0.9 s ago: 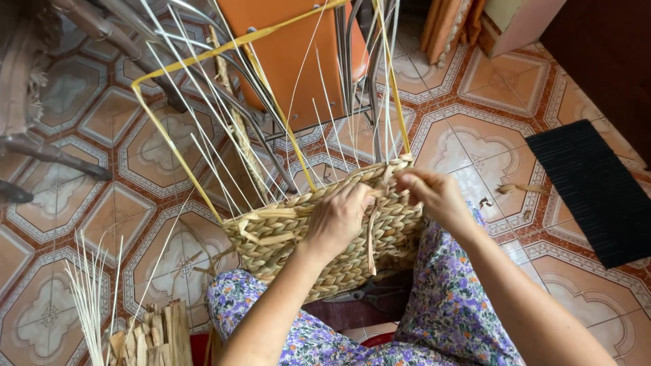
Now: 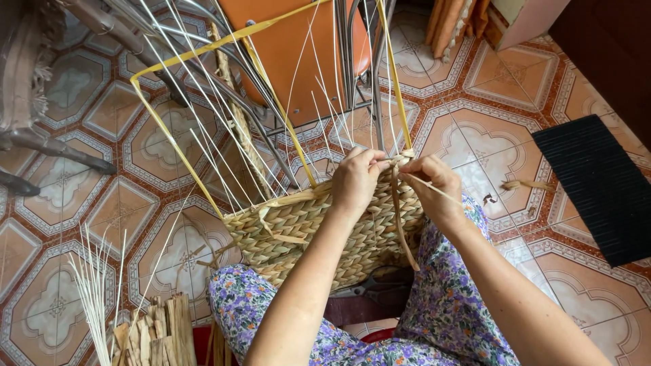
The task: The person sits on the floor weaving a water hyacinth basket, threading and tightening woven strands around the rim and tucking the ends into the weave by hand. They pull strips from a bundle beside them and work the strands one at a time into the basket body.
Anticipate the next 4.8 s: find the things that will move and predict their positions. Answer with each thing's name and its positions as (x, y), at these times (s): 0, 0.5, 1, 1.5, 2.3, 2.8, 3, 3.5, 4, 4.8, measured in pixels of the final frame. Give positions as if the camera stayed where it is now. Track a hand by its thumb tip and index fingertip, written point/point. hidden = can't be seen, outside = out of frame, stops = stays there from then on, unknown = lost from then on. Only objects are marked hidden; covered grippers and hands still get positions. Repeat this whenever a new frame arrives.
long pale water hyacinth strand: (273, 205) (294, 221) (365, 177) (367, 187) (370, 201) (316, 216) (305, 224) (344, 172) (311, 119) (303, 186)
left hand: (387, 164)/(383, 158) (400, 192)/(379, 158) (371, 161)/(360, 161) (381, 166)/(381, 167) (364, 180)/(348, 176) (364, 183)/(361, 172) (361, 172)/(359, 165) (333, 178)/(331, 173) (361, 170)/(358, 163) (355, 221)/(305, 180)
right hand: (402, 176)/(405, 172) (388, 144)/(391, 140) (376, 165)/(375, 155) (384, 153)/(382, 153) (375, 159)/(378, 156) (377, 160)/(380, 156) (377, 161)/(375, 154) (361, 168)/(361, 161) (371, 160)/(370, 155) (362, 161)/(361, 161)

